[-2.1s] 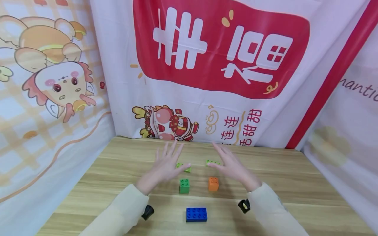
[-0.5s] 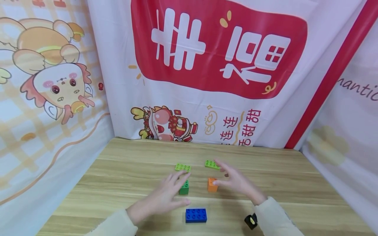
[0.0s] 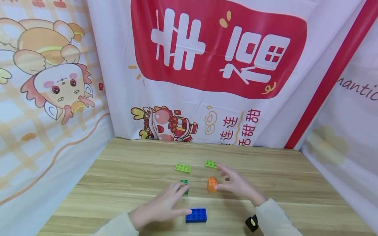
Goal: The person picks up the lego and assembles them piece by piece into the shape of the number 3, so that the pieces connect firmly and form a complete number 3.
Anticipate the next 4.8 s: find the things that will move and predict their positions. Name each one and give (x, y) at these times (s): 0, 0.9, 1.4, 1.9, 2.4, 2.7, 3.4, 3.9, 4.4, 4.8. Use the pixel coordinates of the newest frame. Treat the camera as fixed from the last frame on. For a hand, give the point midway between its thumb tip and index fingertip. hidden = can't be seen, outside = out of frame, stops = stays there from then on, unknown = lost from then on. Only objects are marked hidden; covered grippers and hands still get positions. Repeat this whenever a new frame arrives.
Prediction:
orange square lego brick: (212, 185) (212, 185) (212, 185) (212, 184) (212, 185) (213, 185) (209, 191) (204, 201) (202, 206) (201, 208)
left hand: (188, 196) (188, 207) (187, 213) stops
right hand: (212, 174) (211, 178) (211, 181) (210, 181) (210, 182) (211, 183) (208, 190) (203, 199) (201, 204) (201, 206)

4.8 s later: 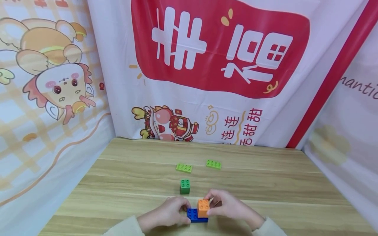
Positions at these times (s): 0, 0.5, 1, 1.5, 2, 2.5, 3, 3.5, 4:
right hand: (202, 206) (203, 209) (203, 209) (202, 210) (202, 210) (202, 210) (204, 199) (208, 181) (212, 165)

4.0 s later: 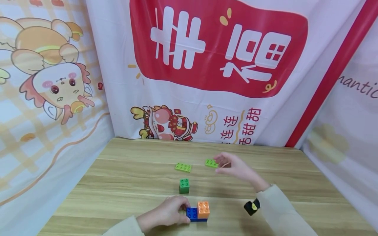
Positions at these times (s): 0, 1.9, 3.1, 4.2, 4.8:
right hand: (211, 165) (217, 159) (216, 165) (217, 165) (220, 164)

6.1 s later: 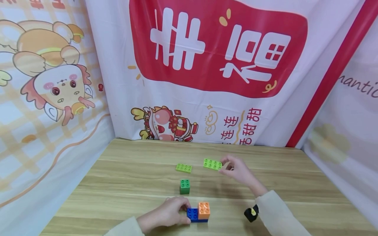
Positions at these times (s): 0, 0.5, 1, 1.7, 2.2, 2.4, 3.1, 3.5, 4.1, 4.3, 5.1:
lime green flat lego plate: (213, 165) (210, 171) (206, 181) (202, 197) (201, 203) (200, 204) (199, 206) stops
right hand: (217, 167) (214, 173) (211, 183) (207, 198) (206, 203) (205, 204) (204, 206) stops

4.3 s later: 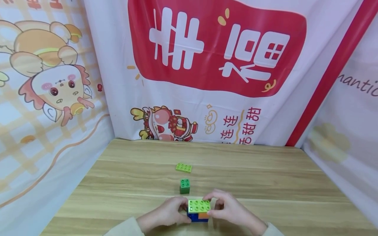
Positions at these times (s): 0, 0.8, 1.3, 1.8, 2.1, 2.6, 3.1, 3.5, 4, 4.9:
left hand: (188, 215) (188, 215) (188, 215) (188, 215) (188, 216) (188, 216) (186, 208) (183, 194) (182, 181) (183, 184)

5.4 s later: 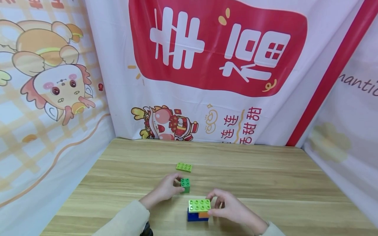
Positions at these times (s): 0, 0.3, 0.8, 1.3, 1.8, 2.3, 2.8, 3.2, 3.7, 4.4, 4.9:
green square lego brick: (185, 186) (184, 184) (183, 182) (188, 179) (199, 185) (205, 194) (206, 199) stops
left hand: (182, 183) (181, 181) (180, 179) (185, 176) (196, 183) (203, 193) (203, 199) stops

